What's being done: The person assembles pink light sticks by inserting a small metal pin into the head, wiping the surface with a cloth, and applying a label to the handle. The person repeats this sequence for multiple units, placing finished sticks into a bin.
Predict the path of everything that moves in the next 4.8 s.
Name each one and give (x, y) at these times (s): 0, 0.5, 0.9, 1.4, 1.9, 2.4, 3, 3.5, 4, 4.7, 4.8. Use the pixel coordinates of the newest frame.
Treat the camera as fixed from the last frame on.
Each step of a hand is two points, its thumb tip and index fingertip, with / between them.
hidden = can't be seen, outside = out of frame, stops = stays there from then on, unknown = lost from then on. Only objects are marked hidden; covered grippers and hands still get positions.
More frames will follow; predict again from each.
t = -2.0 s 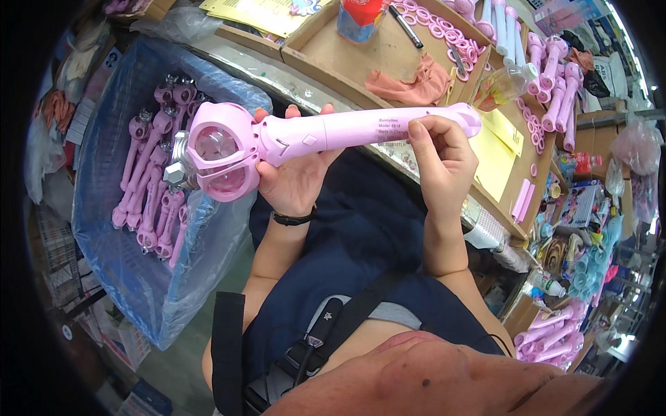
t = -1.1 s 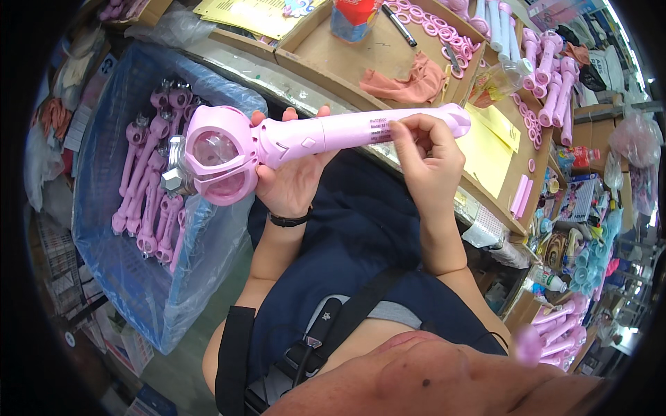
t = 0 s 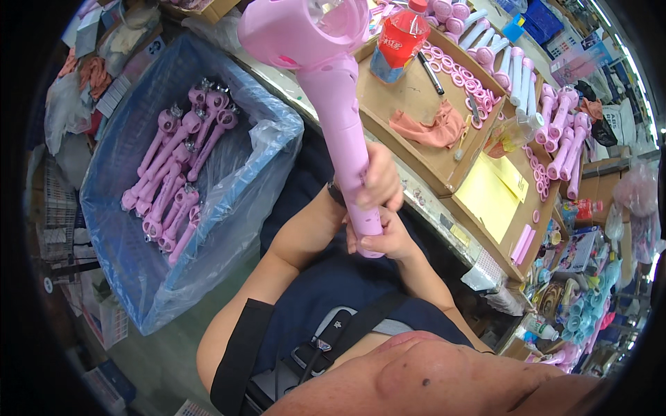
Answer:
pink light stick with silver crown: (335, 109) (355, 134) (343, 141) (301, 163) (339, 178) (354, 183) stops
small metal pin tool with white grip: hidden hidden hidden (482, 226) (500, 201) (400, 172) (403, 173) (398, 173) (400, 174) (400, 180) (399, 181)
left hand: (345, 148)/(369, 180) (322, 121)/(371, 118) (299, 106)/(344, 95) (264, 110)/(323, 107) (322, 116)/(377, 133) (345, 126)/(382, 148) (360, 140)/(369, 138) (363, 147)/(368, 138) (370, 154)/(364, 138) (359, 148)/(363, 145) (359, 148)/(361, 143)
right hand: (358, 243)/(349, 224) (365, 245)/(355, 225) (353, 246)/(360, 220) (507, 211)/(512, 210) (499, 205)/(499, 201) (409, 185)/(416, 176) (407, 178)/(409, 173) (400, 182)/(407, 175) (402, 174)/(403, 177) (395, 185)/(401, 178) (395, 184)/(401, 179)

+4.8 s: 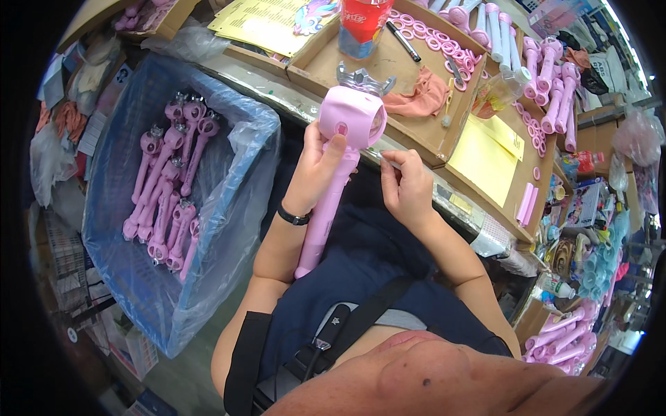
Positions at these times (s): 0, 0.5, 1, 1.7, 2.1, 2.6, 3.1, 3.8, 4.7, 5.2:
left hand: (337, 134)/(339, 126) (335, 137)/(331, 130) (336, 137)/(332, 133) (311, 124)/(340, 127) (329, 131)/(338, 133) (318, 129)/(336, 135) (326, 136)/(329, 128) stops

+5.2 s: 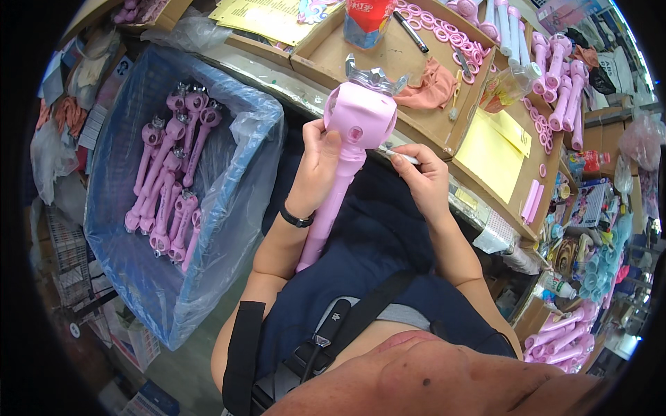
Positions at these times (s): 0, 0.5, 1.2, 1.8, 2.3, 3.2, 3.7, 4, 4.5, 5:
pink light stick with silver crown: (343, 173) (344, 173) (341, 175) (340, 175) (337, 175) (335, 120) (321, 131) (333, 125) (338, 115) (332, 121)
small metal pin tool with white grip: (401, 156) (393, 158) (397, 161) (395, 160) (385, 153) (378, 192) (379, 206) (380, 203) (399, 199) (400, 198)
left hand: (332, 131)/(336, 125) (334, 135)/(336, 127) (330, 137)/(337, 129) (327, 134)/(336, 130) (325, 135)/(332, 128) (344, 119)/(342, 92) (270, 117)/(319, 71) (348, 139)/(342, 95) (263, 88)/(263, 67) (287, 86)/(257, 67)
right hand: (394, 158)/(392, 154) (392, 157)/(390, 161) (392, 161)/(395, 157) (388, 160)/(389, 158) (387, 158)/(389, 152) (340, 203)/(369, 190) (344, 218)/(371, 205) (346, 214)/(374, 203) (371, 212)/(393, 198) (380, 205)/(398, 193)

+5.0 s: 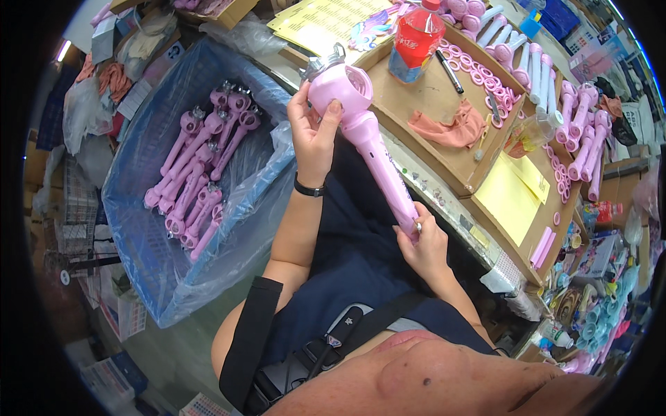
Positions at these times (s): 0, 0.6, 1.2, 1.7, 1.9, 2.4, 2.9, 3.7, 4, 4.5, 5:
pink light stick with silver crown: (369, 144) (376, 144) (373, 161) (540, 138) (601, 147) (604, 162) (603, 169) stops
pink light stick with silver crown: hidden hidden hidden hidden hidden hidden hidden (192, 197) (197, 185) (190, 171) (217, 149)
small metal pin tool with white grip: (418, 226) (424, 229) (412, 226) (521, 232) (593, 191) (609, 179) hidden hidden hidden (524, 218) (524, 218)
salmon-orange cloth: (451, 127) (451, 127) (451, 127) (451, 127) (451, 127) (451, 127) (451, 127) (451, 127) (451, 127) (447, 125) (470, 110)
left hand: (335, 105)/(309, 82) (302, 121)/(365, 101) (325, 133)/(383, 115) (438, 188)/(445, 166) (404, 204)/(412, 193) (345, 211)/(345, 200) (368, 224)/(369, 209) (200, 195)/(202, 199) (199, 174)/(198, 175) (162, 188)/(165, 187) (271, 248)/(255, 203)
right hand: (398, 230)/(418, 221) (388, 243)/(412, 234) (389, 256)/(403, 239) (490, 228)/(509, 226) (577, 176)/(583, 188) (594, 169)/(597, 178) (581, 189)/(579, 194) (545, 223)/(551, 223) (539, 240)/(542, 248) (445, 132)/(448, 124) (482, 92)/(479, 89)

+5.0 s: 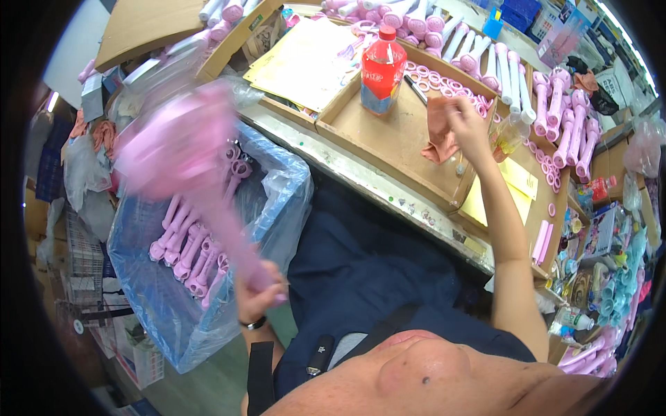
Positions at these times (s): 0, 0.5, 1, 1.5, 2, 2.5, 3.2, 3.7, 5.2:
pink light stick with silver crown: (213, 203) (423, 199) (422, 174) (429, 188) (354, 156) (308, 200) (326, 216) (345, 224) (348, 237)
salmon-orange cloth: (442, 128) (411, 147) (392, 182) (414, 160) (387, 239) (392, 287) (408, 192) (391, 175) (392, 218)
left hand: (276, 289)/(255, 249) (405, 266)/(407, 228) (401, 256)/(394, 218) (358, 226)/(371, 216) (324, 197)/(334, 172) (263, 184)/(315, 158) (311, 175)/(344, 181) (366, 203)/(355, 189) (326, 191)/(363, 184)
right hand: (451, 108)/(448, 106) (446, 153)/(445, 134) (410, 175)/(400, 167) (438, 158)/(432, 148) (377, 236)/(386, 214) (396, 255)/(363, 275) (441, 200)/(429, 169) (387, 157)/(404, 131) (371, 216)/(409, 172)

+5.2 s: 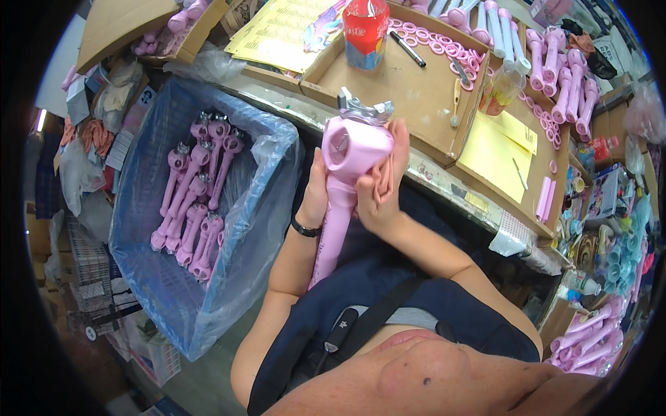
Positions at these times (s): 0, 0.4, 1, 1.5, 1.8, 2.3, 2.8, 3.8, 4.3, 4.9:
pink light stick with silver crown: (340, 194) (331, 201) (286, 149) (287, 160) (289, 160) (273, 171) (313, 200) (348, 220) (359, 227) (361, 228)
small metal pin tool with white grip: (518, 173) (518, 173) (518, 173) (518, 173) (518, 173) (518, 173) (518, 157) (409, 230) (417, 239) (419, 244)
salmon-orange cloth: (385, 172) (400, 115) (406, 103) stops
left hand: (314, 149)/(353, 139) (314, 154)/(359, 157) (222, 118)/(251, 89) (228, 133)/(250, 108) (226, 137)/(251, 112) (218, 150)/(261, 113) (271, 153)/(323, 136) (332, 262)/(337, 219) (362, 272)/(365, 260) (375, 274)/(368, 250)
right hand: (362, 169)/(399, 120) (411, 93)/(412, 85) (368, 236)/(354, 201) (389, 197)/(349, 203) (386, 204)/(360, 191) (445, 195)/(447, 178) (515, 172)/(520, 171) (415, 240)/(414, 226) (427, 239)/(422, 238) (428, 246)/(424, 245)

